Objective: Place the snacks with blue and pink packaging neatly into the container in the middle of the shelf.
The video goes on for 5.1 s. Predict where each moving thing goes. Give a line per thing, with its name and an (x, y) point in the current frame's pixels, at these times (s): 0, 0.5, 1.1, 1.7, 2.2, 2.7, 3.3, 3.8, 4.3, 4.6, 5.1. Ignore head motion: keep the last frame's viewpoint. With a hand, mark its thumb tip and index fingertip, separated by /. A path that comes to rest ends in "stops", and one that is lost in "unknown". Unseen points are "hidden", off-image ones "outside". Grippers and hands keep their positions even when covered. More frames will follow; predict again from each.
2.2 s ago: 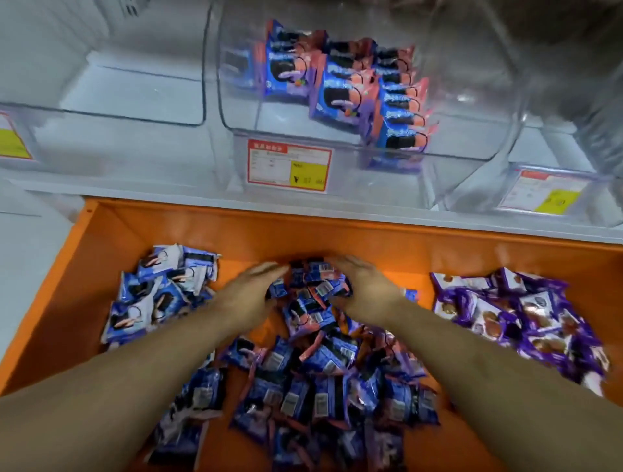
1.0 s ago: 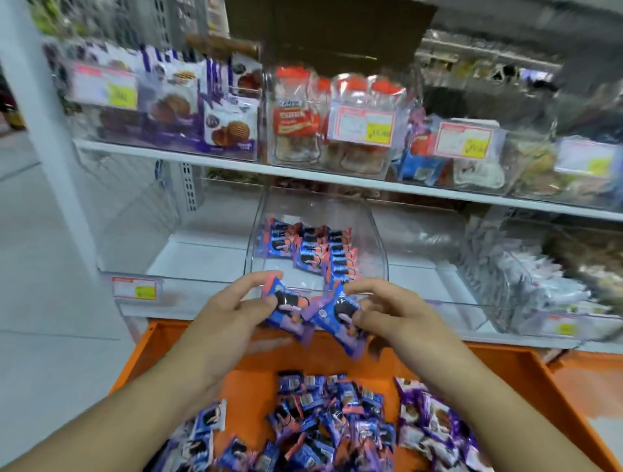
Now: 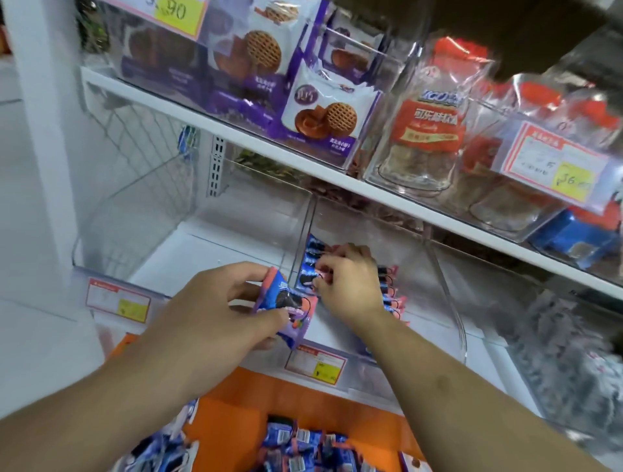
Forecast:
blue and pink snack packet: (285, 307) (316, 300) (310, 289) stops
blue and pink snack packet: hidden hidden hidden hidden hidden outside (287, 454) (299, 349) (295, 333) (298, 330) (315, 314)
blue and pink snack packet: hidden hidden hidden hidden hidden outside (343, 449) (387, 322) (348, 304) stops
left hand: (283, 314)/(285, 280) (316, 307)/(308, 266) (289, 324)/(300, 257) (300, 344)/(322, 300) outside/(265, 464) outside/(267, 470) outside/(296, 431) (310, 364)/(304, 320) (307, 338)/(294, 297) (310, 337)/(293, 295) (322, 334)/(307, 277)
right hand: (321, 281)/(319, 269) (317, 315)/(318, 285) (317, 292)/(317, 284) (354, 317)/(351, 297) outside outside outside/(363, 440) (391, 334)/(401, 318) (357, 315)/(354, 300) (355, 319)/(356, 295) (333, 329)/(336, 304)

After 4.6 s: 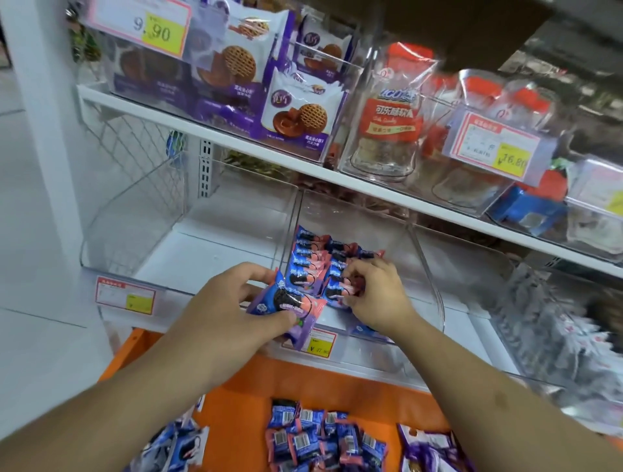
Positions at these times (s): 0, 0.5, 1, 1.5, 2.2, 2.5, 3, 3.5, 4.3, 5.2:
blue and pink snack packet: (289, 308) (304, 293) (303, 288) stops
blue and pink snack packet: outside outside outside outside outside outside (291, 422) (324, 368) (297, 320) (298, 317)
blue and pink snack packet: hidden hidden hidden hidden (309, 445) (309, 448) (345, 414) (400, 378) (345, 296) (341, 308)
left hand: (300, 312)/(283, 277) (310, 309)/(294, 260) (284, 319)/(285, 248) (285, 322)/(303, 268) outside/(238, 467) outside/(229, 471) (302, 449)/(296, 401) (346, 395)/(342, 352) (323, 349)/(311, 302) (316, 345)/(303, 294)
right hand: (346, 301)/(345, 279) (321, 305)/(323, 283) (310, 292)/(307, 279) (334, 298)/(333, 283) (313, 464)/(302, 426) (309, 468)/(305, 431) (355, 403)/(335, 395) (409, 374)/(372, 344) (349, 304)/(353, 293) (334, 304)/(329, 285)

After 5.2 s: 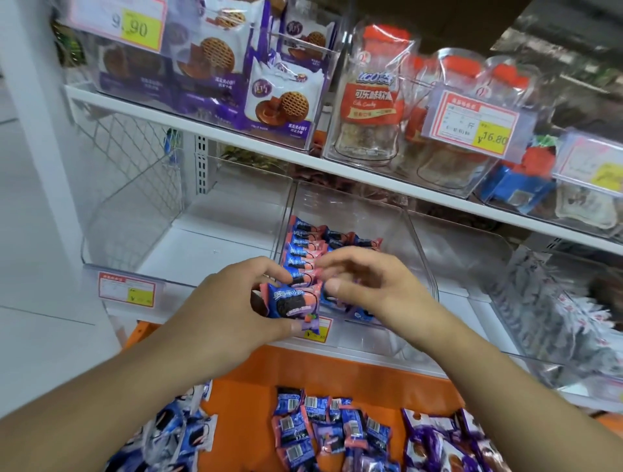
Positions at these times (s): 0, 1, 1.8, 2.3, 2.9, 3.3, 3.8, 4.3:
blue and pink snack packet: (290, 303) (296, 290) stops
blue and pink snack packet: hidden hidden outside outside (309, 382) (329, 359) (339, 344) (316, 346)
blue and pink snack packet: hidden hidden hidden (299, 461) (379, 401) (402, 369) (368, 365) (380, 373)
left hand: (308, 328)/(295, 280) (275, 302)/(284, 236) outside/(275, 438) outside/(261, 469) (313, 391)/(317, 351) (328, 364)/(329, 315) (328, 342)/(346, 298) (319, 370)/(304, 306)
right hand: (326, 289)/(320, 271) (300, 298)/(305, 282) outside/(314, 451) outside/(305, 471) (380, 411)/(381, 396) (401, 374)/(408, 343) (363, 365)/(364, 298) (385, 358)/(404, 348)

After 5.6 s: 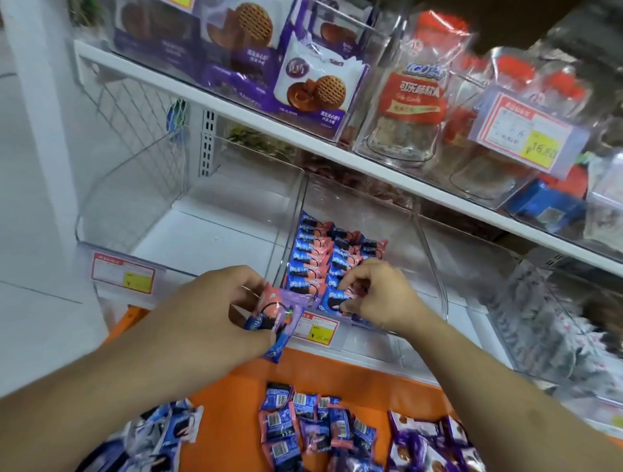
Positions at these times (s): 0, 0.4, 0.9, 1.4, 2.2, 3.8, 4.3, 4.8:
blue and pink snack packet: (275, 320) (282, 322) (300, 315) (303, 292) (310, 295) stops
blue and pink snack packet: hidden hidden hidden hidden hidden hidden (340, 412) (345, 331)
blue and pink snack packet: hidden hidden hidden hidden hidden (331, 439) (416, 432) (410, 379)
left hand: (278, 334)/(276, 298) (287, 341)/(284, 304) (299, 323)/(299, 280) (272, 314)/(296, 238) (274, 313)/(307, 262) unknown
right hand: (342, 309)/(341, 293) (354, 298)/(348, 285) (314, 323)/(316, 296) (313, 297)/(313, 286) (338, 298)/(341, 282) (328, 424)/(319, 415) (421, 443)/(416, 430) (414, 389)/(409, 359)

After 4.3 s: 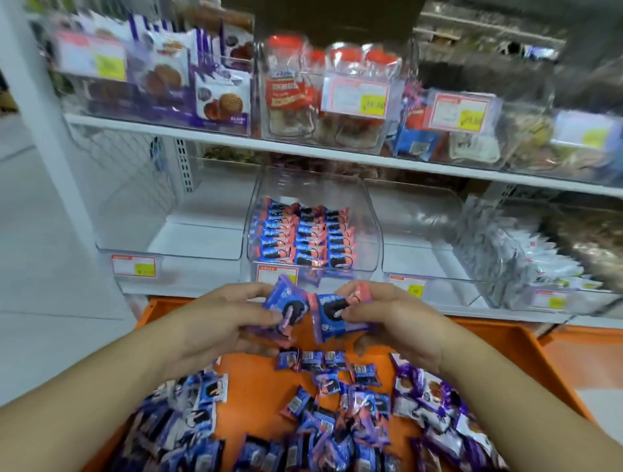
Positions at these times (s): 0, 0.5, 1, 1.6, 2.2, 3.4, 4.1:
blue and pink snack packet: (283, 308) (275, 257) (282, 278) (340, 241) (348, 264) hidden hidden
blue and pink snack packet: (339, 312) (332, 282) (346, 277) (391, 238) (390, 240) (349, 265) (348, 267)
left hand: (282, 324)/(293, 306) (271, 264)/(277, 253) (282, 292)/(278, 269) (344, 247)/(338, 235) (344, 272)/(345, 262) (343, 263)/(345, 266) (351, 269)/(354, 262)
right hand: (344, 319)/(337, 310) (334, 287)/(331, 270) (346, 283)/(347, 268) (391, 245)/(395, 238) (388, 245)/(393, 240) (387, 246)/(381, 222) (386, 247)/(380, 222)

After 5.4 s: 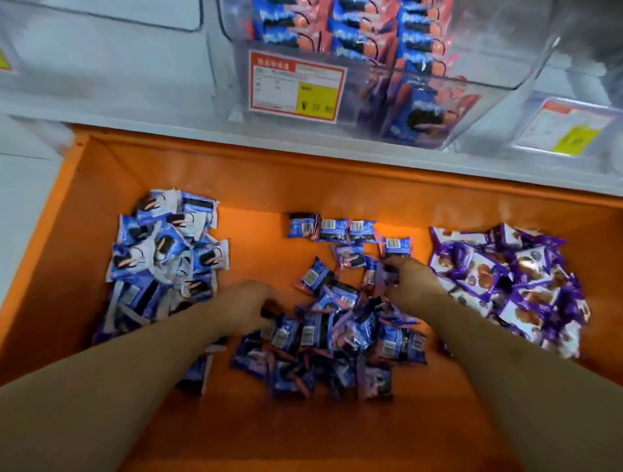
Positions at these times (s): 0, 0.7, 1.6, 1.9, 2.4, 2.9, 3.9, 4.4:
blue and pink snack packet: (272, 313) (279, 240) (307, 15) outside (301, 8) outside hidden hidden
blue and pink snack packet: (383, 277) (371, 233) outside (477, 19) outside outside outside (360, 56)
left hand: (273, 327)/(281, 305) (284, 221)/(285, 203) outside/(332, 22) outside/(345, 2) outside (408, 69)/outside (243, 35)/outside (221, 61)/outside
right hand: (389, 284)/(382, 265) (345, 231)/(365, 224) outside outside/(481, 28) unknown

